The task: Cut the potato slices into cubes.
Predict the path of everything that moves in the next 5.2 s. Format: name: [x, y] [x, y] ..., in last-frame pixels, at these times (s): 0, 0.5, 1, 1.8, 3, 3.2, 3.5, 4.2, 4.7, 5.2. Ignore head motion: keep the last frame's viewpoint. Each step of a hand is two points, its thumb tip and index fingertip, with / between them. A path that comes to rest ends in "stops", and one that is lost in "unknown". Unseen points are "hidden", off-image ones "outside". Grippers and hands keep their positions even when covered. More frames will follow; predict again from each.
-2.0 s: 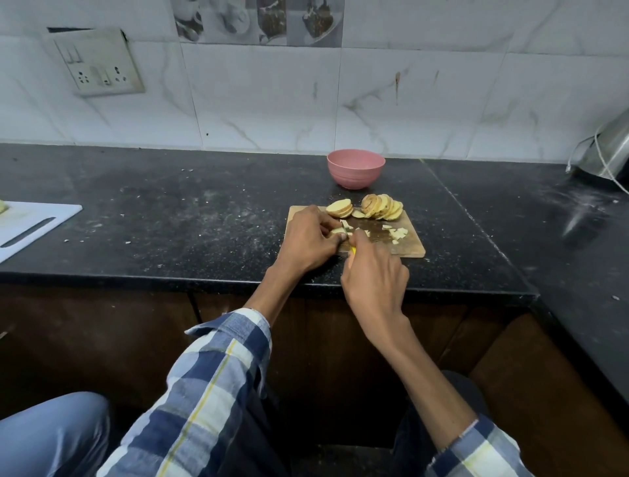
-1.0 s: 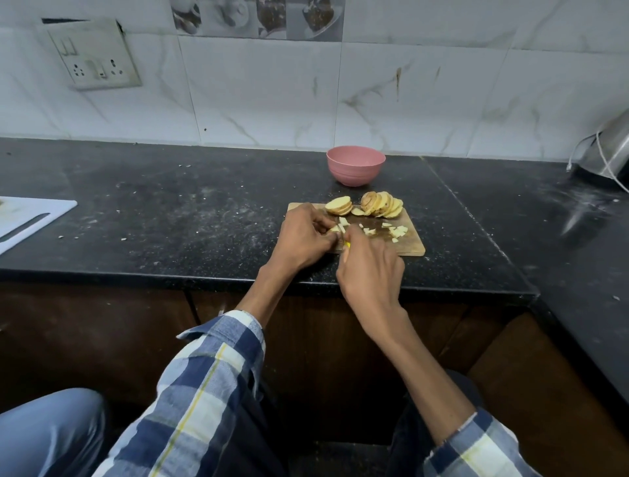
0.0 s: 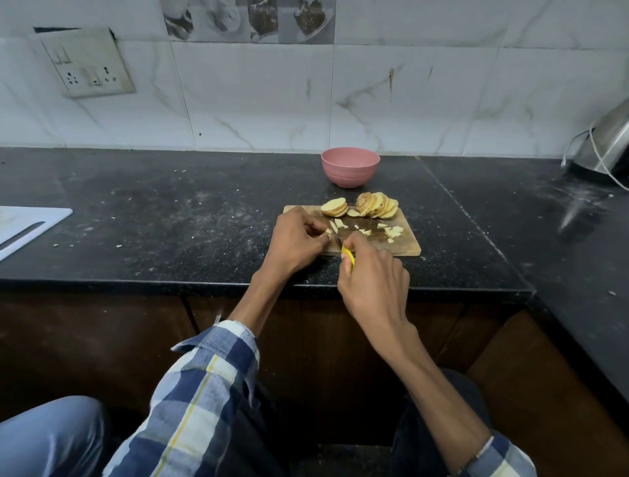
small yellow-handled knife: [344, 249] [343, 250] [344, 252] [341, 248] [333, 249] [339, 260] [351, 250] [409, 208] [405, 207] [401, 209]
bunch of cut potato strips: [330, 229] [331, 229] [336, 228] [336, 228] [335, 228] [335, 229] [338, 226] [362, 227] [368, 229] [374, 228]
left hand: [327, 236]/[328, 232] [325, 235]/[325, 229] [330, 235]/[330, 232] [319, 236]/[324, 232] [320, 235]/[321, 234] [320, 233]/[323, 232] [322, 233]/[324, 229] [367, 230]/[369, 221] [340, 215]/[342, 213] [357, 224]/[371, 221]
right hand: [346, 255]/[348, 241] [343, 254]/[344, 240] [343, 258]/[347, 243] [340, 256]/[345, 245] [330, 255]/[335, 235] [337, 267]/[340, 249] [352, 252]/[354, 244] [413, 211]/[411, 209] [409, 211]/[407, 221] [404, 213]/[404, 223]

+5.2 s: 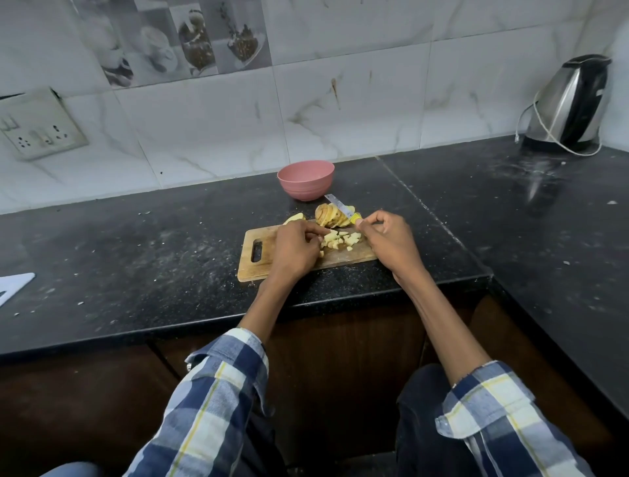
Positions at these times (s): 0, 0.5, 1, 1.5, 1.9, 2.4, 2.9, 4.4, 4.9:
small yellow-handled knife: [353, 216] [354, 217] [353, 217] [355, 217] [355, 217] [353, 217] [354, 215] [291, 251] [307, 270]
oval potato slice: [295, 218] [295, 218] [295, 218] [295, 218] [295, 218] [292, 220] [273, 224] [280, 250] [281, 250]
left hand: [315, 237]/[328, 232] [340, 237]/[338, 233] [337, 230]/[345, 227] [331, 228]/[345, 221] [312, 215]/[314, 204] [299, 222]/[289, 214] [282, 220]/[267, 218] [285, 256]/[280, 245] [286, 256]/[277, 243]
right hand: [356, 220]/[359, 229] [357, 222]/[359, 229] [358, 221]/[359, 230] [359, 221]/[360, 229] [358, 221]/[358, 228] [358, 221]/[358, 229] [359, 221]/[359, 227] [288, 252]/[290, 240] [311, 267]/[308, 254]

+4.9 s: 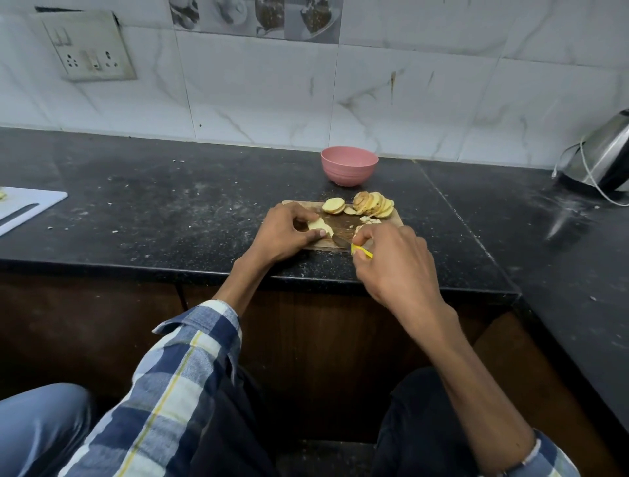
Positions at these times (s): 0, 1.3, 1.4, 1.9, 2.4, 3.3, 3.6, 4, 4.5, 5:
small yellow-handled knife: [354, 248] [342, 238] [345, 241] [338, 223] [329, 221] [340, 249] [337, 227] [326, 221] [327, 228] [338, 238]
left hand: [324, 232]/[315, 218] [322, 234]/[314, 218] [322, 233]/[314, 218] [319, 237]/[313, 220] [316, 237]/[313, 222] [319, 235]/[312, 221] [314, 236]/[310, 221] stops
right hand: [359, 246]/[357, 233] [346, 240]/[346, 228] [348, 243]/[348, 230] [342, 223]/[341, 215] [327, 227]/[330, 217] [345, 248]/[345, 238] [342, 228]/[342, 219] [324, 224]/[327, 216] [324, 235]/[330, 219] [341, 239]/[341, 232]

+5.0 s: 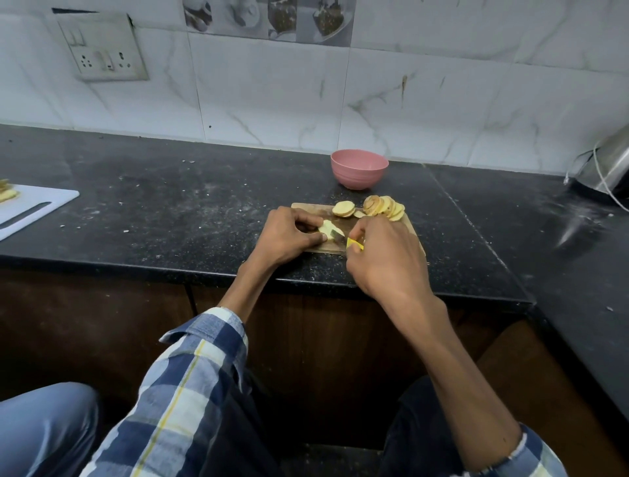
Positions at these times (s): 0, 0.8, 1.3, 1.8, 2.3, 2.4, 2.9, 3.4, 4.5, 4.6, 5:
small yellow-handled knife: [350, 242] [335, 228] [343, 240] [339, 236] [331, 246] [330, 248] [328, 249] [347, 249] [376, 221] [374, 222] [370, 223]
left hand: [323, 238]/[320, 225] [319, 238]/[325, 231] [320, 236]/[320, 230] [316, 234]/[320, 228] [314, 235]/[318, 233] [314, 234]/[318, 234] [317, 233]/[319, 233] [315, 234]/[320, 230] [324, 237]/[339, 226] [335, 239]/[336, 227] [348, 236]/[342, 222]
right hand: [353, 244]/[354, 236] [335, 233]/[339, 219] [342, 246]/[347, 226] [341, 239]/[344, 226] [327, 252]/[335, 231] [327, 254]/[334, 231] [326, 253]/[333, 233] [347, 255]/[350, 242] [380, 227]/[381, 220] [377, 228]/[378, 222] [374, 229]/[376, 224]

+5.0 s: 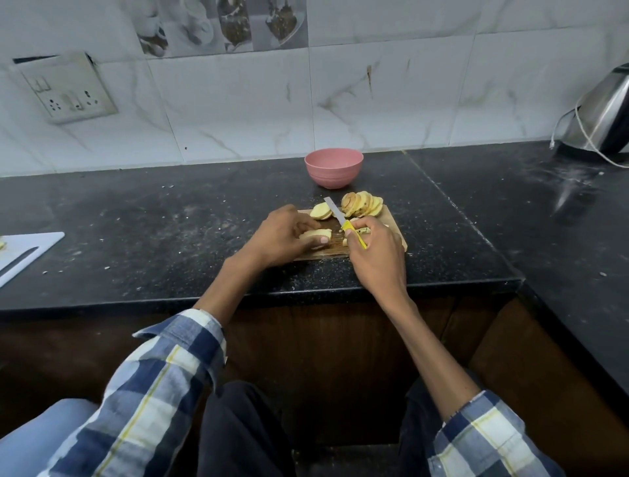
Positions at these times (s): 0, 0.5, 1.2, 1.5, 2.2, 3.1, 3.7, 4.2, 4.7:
small yellow-handled knife: [345, 223] [345, 229] [340, 242] [335, 251] [334, 255] [331, 255] [349, 257] [330, 252] [328, 252]
right hand: [349, 228]/[351, 223] [348, 234]/[351, 228] [340, 247]/[345, 230] [333, 258]/[339, 237] [334, 264]/[342, 237] [331, 262]/[336, 234] [348, 262]/[350, 244] [329, 257]/[331, 242] [326, 260]/[330, 236]

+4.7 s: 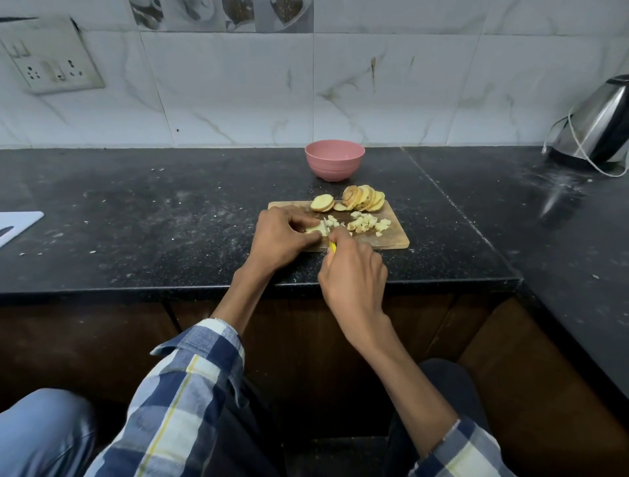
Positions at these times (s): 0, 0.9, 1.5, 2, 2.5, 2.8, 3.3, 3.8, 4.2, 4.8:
small yellow-handled knife: [332, 245] [333, 244] [337, 256] [331, 237] [325, 233] [335, 250] [323, 233] [336, 249] [325, 234] [318, 245]
right hand: [330, 253]/[335, 229] [332, 250]/[335, 237] [336, 262]/[339, 239] [332, 240]/[334, 228] [324, 240]/[326, 226] [339, 255]/[338, 240] [321, 236]/[323, 223] [343, 251]/[340, 239] [325, 239]/[327, 223] [319, 250]/[321, 231]

